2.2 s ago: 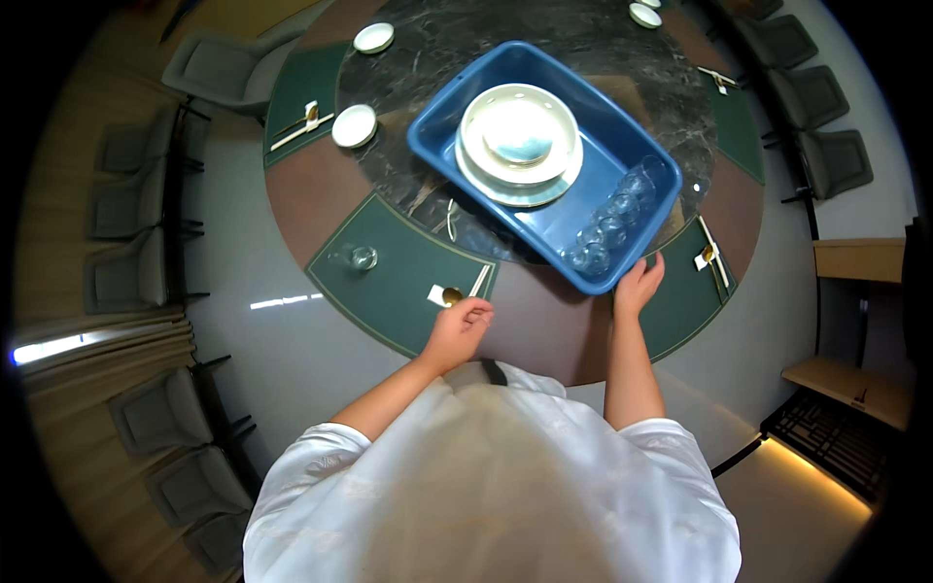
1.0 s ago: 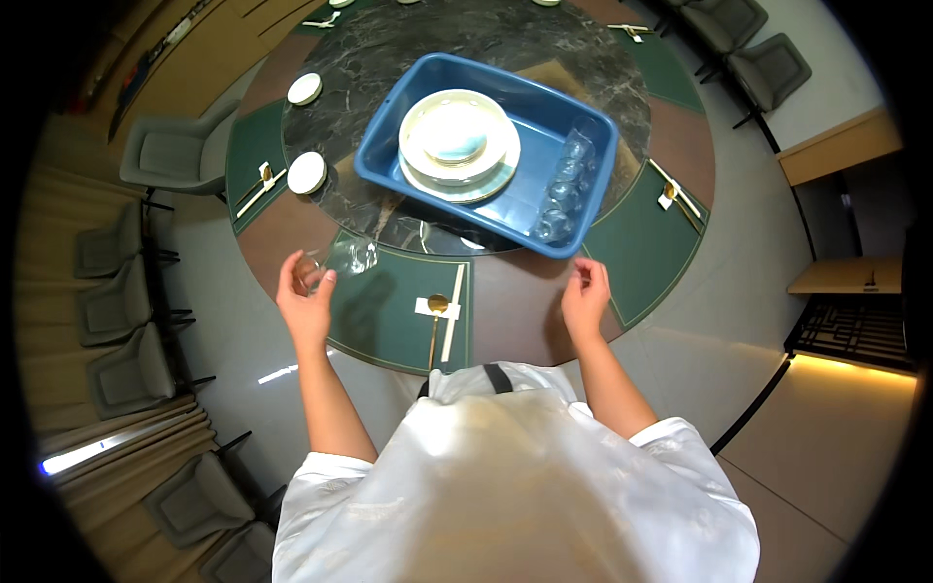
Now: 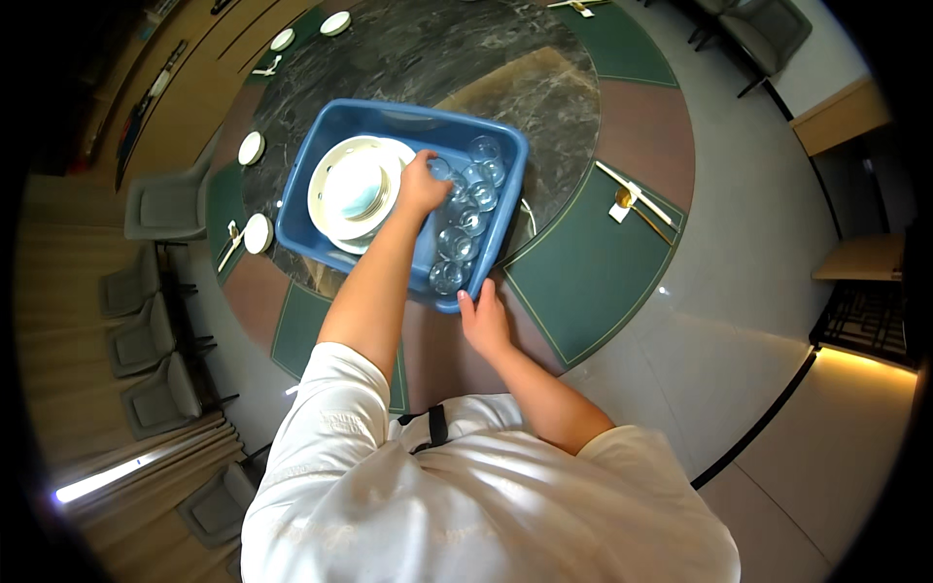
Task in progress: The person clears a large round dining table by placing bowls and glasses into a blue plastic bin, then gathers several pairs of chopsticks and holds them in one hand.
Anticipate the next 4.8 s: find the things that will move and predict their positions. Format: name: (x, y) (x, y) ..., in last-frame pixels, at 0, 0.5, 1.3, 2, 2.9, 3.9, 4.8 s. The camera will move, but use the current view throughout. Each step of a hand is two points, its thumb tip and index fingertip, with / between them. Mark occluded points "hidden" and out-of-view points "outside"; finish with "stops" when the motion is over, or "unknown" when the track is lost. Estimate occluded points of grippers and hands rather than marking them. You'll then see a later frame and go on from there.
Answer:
clear drinking glass: (439, 171) (458, 144) (470, 159) stops
bunch of white chopsticks: (382, 353) (382, 353) (382, 353) (382, 353) (378, 353) (393, 351) (310, 370)
left hand: (450, 184)/(434, 155) (465, 162)/(456, 130) (385, 245)/(382, 229) (380, 371)/(377, 372) (391, 374)/(387, 374) (389, 373)/(386, 372) (346, 358)/(361, 354)
right hand: (462, 294)/(476, 289) (459, 299)/(476, 293) (473, 291)/(485, 288) (427, 367)/(430, 375) (396, 372)/(412, 369) (411, 364)/(419, 370) (346, 392)/(348, 380)

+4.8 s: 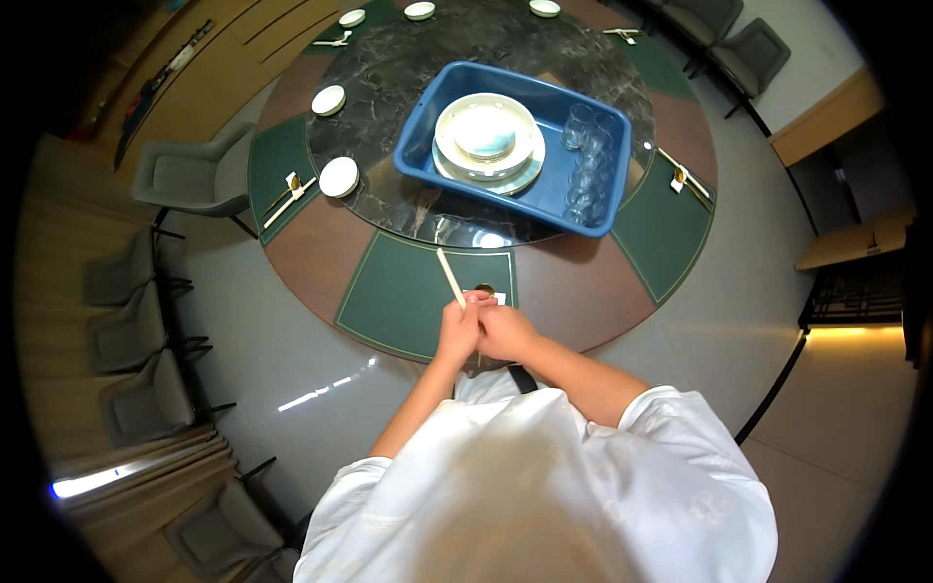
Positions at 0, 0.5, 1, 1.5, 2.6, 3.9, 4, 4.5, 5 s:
bunch of white chopsticks: (459, 293) (430, 344) (299, 358) (224, 403) (156, 260) (106, 266) (107, 267) (99, 245) (101, 215)
pair of white chopsticks: (289, 204) (289, 204) (289, 204) (289, 204) (298, 209) (106, 258) (108, 262) hidden hidden
left hand: (475, 296)/(486, 294) (425, 326)/(450, 316) (326, 340)/(342, 335) (242, 387)/(257, 377) (167, 266)/(176, 259) (118, 262)/(123, 257) (119, 263)/(123, 258) (112, 248)/(119, 242) (111, 217)/(118, 212)
right hand: (473, 334)/(472, 323) (491, 376)/(488, 388) (376, 384)/(377, 396) (289, 405)/(292, 413) (307, 214)/(306, 222) (119, 264)/(121, 262) (120, 268)/(122, 265) (111, 251)/(114, 251) (113, 224)/(116, 224)

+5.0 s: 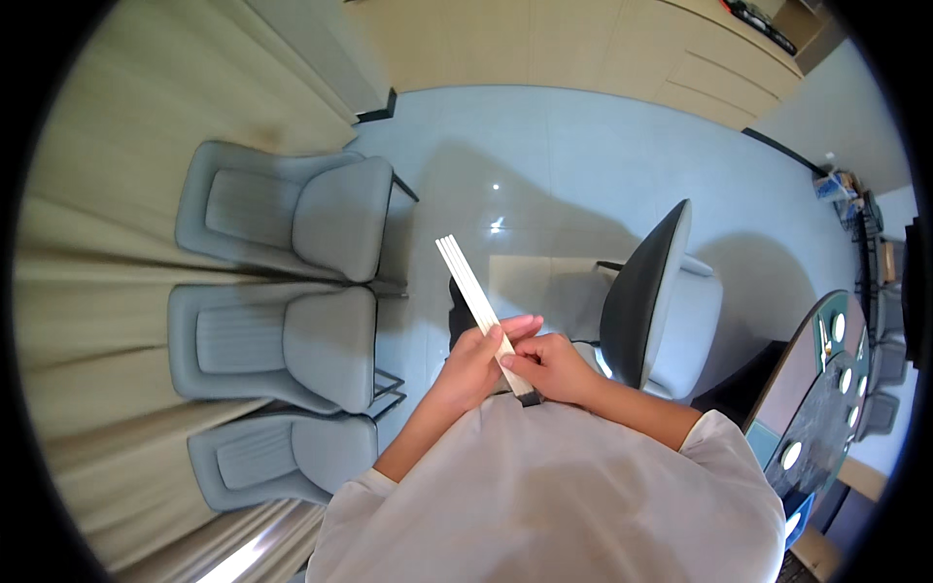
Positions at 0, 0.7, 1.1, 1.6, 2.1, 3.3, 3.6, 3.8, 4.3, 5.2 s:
bunch of white chopsticks: (487, 319) (489, 99) (583, 35) (724, 58) (779, 116) (858, 201) (872, 239) (873, 264) (871, 282) (867, 282)
left hand: (498, 323)/(526, 318) (498, 96)/(521, 115) (591, 29)/(605, 52) (731, 60)/(731, 81) (789, 120)/(786, 137) (862, 206)/(855, 216) (875, 244)/(870, 253) (875, 270)/(870, 276) (873, 288)/(869, 294) (869, 284)/(867, 293)
right hand: (506, 360)/(516, 369) (496, 131)/(481, 139) (604, 61)/(577, 59) (753, 97)/(721, 68) (788, 163)/(782, 136) (852, 202)/(847, 196) (865, 238)/(862, 233) (867, 261)/(864, 255) (809, 343)/(801, 345) (805, 334)/(798, 339)

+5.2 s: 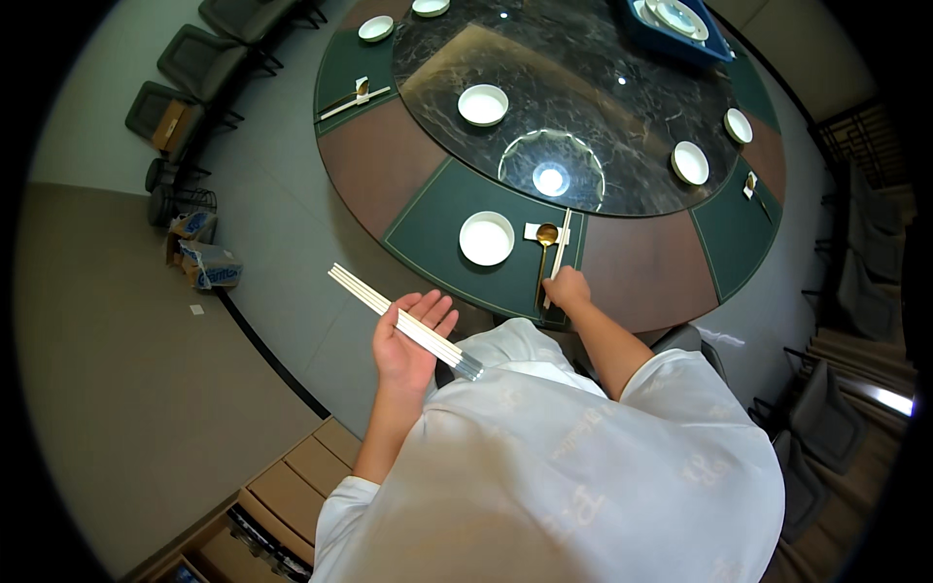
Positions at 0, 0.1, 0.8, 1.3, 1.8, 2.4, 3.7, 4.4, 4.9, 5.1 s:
bunch of white chopsticks: (405, 322) (407, 322) (426, 324) (390, 318) (286, 304) (230, 284) (193, 137) (210, 99) stops
pair of white chopsticks: (558, 258) (559, 259) (476, 293) (398, 311) hidden hidden hidden hidden hidden hidden
left hand: (391, 304)/(417, 296) (393, 304)/(420, 296) (402, 307)/(446, 294) (384, 305)/(413, 291) (285, 291)/(300, 278) (224, 273)/(236, 261) (199, 111)/(210, 109) (213, 90)/(226, 93) (210, 87)/(225, 84) (219, 86)/(231, 84)
right hand: (548, 282)/(559, 283) (550, 282)/(560, 285) (493, 332)/(504, 330) (432, 337)/(447, 332) (302, 314)/(314, 308) (257, 285)/(258, 301) (250, 108)/(230, 119) (207, 124)/(206, 129) (198, 127)/(198, 131) (199, 124)/(201, 131)

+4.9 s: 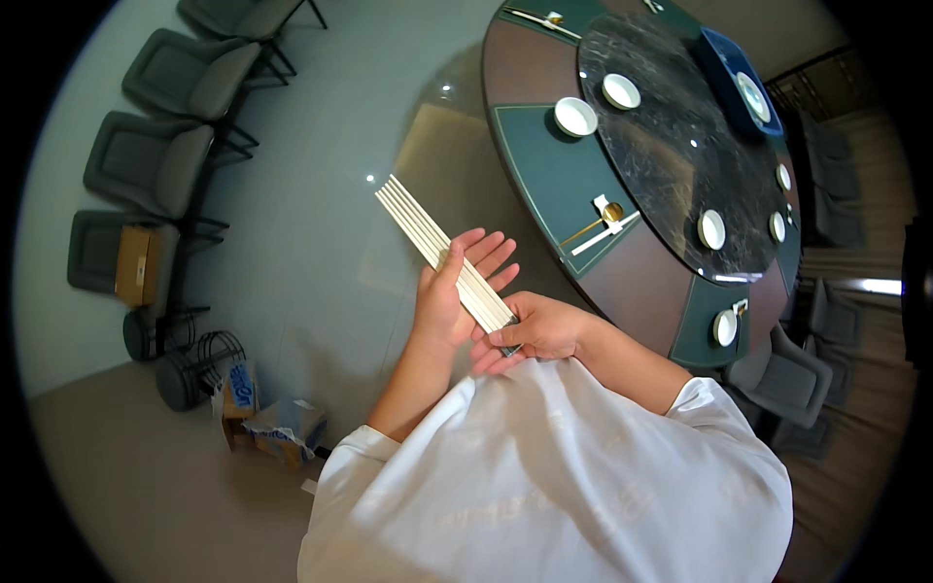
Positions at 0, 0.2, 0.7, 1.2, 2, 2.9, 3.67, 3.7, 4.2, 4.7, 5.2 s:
bunch of white chopsticks: (449, 264) (459, 254) (461, 211) (520, 167) (486, 109) (387, 56) outside outside outside outside outside
pair of white chopsticks: (604, 235) (604, 235) (602, 238) (603, 241) (533, 94) hidden hidden hidden hidden hidden hidden
pair of white chopsticks: (544, 25) (544, 25) (544, 25) (544, 25) (544, 25) (544, 25) (543, 27) (546, 27) (544, 33) (547, 10) outside
left hand: (451, 240)/(477, 230) (462, 236)/(488, 231) (437, 183)/(476, 175) (495, 138)/(535, 141) (481, 85)/(521, 103) (394, 48)/(421, 53) outside outside outside outside outside
right hand: (489, 337)/(474, 340) (490, 331)/(476, 336) (588, 246)/(586, 260) (585, 249)/(583, 261) (531, 124)/(534, 140) (387, 70)/(395, 73) (532, 32)/(522, 35) (533, 30)/(523, 34) (530, 33)/(524, 36) (531, 19)/(528, 20) outside

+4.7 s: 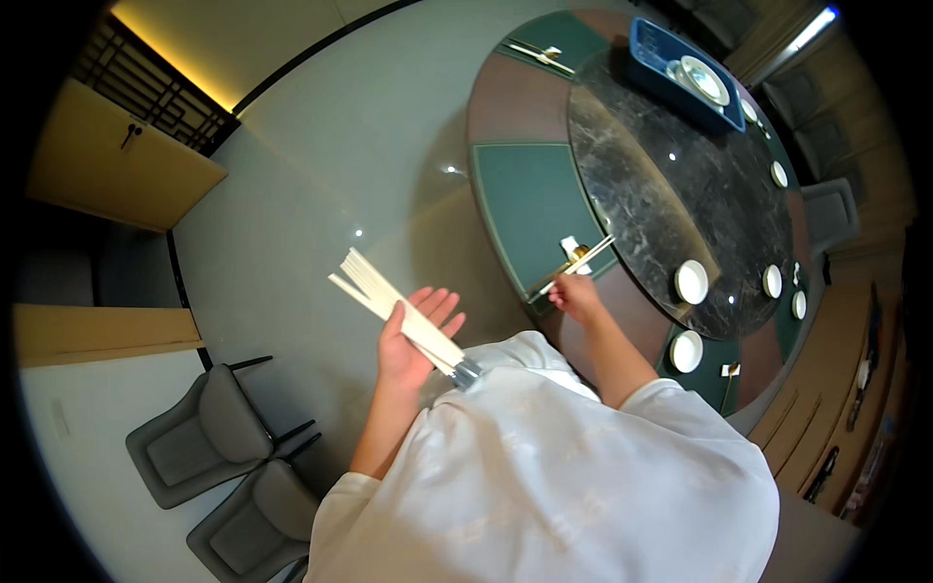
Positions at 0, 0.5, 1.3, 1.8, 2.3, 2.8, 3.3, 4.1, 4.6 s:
bunch of white chopsticks: (407, 319) (354, 288) (302, 219) (320, 105) (377, 67) (400, 14) outside outside outside
pair of white chopsticks: (574, 267) (341, 252) hidden hidden hidden hidden hidden hidden hidden
pair of white chopsticks: (539, 58) (539, 58) (539, 58) (539, 58) (539, 58) (539, 58) (539, 58) (546, 65) (545, 35)
left hand: (396, 301)/(427, 290) (345, 270)/(376, 261) (295, 209)/(318, 195) (310, 99)/(333, 93) (370, 52)/(391, 54) (399, 4)/(416, 8) outside outside outside
right hand: (555, 279)/(552, 281) (375, 293)/(387, 297) (315, 211)/(320, 218) (354, 98)/(359, 99) (478, 94)/(476, 96) (503, 87)/(499, 88) (514, 68)/(508, 76) (513, 74)/(509, 85) (522, 52)/(515, 52)

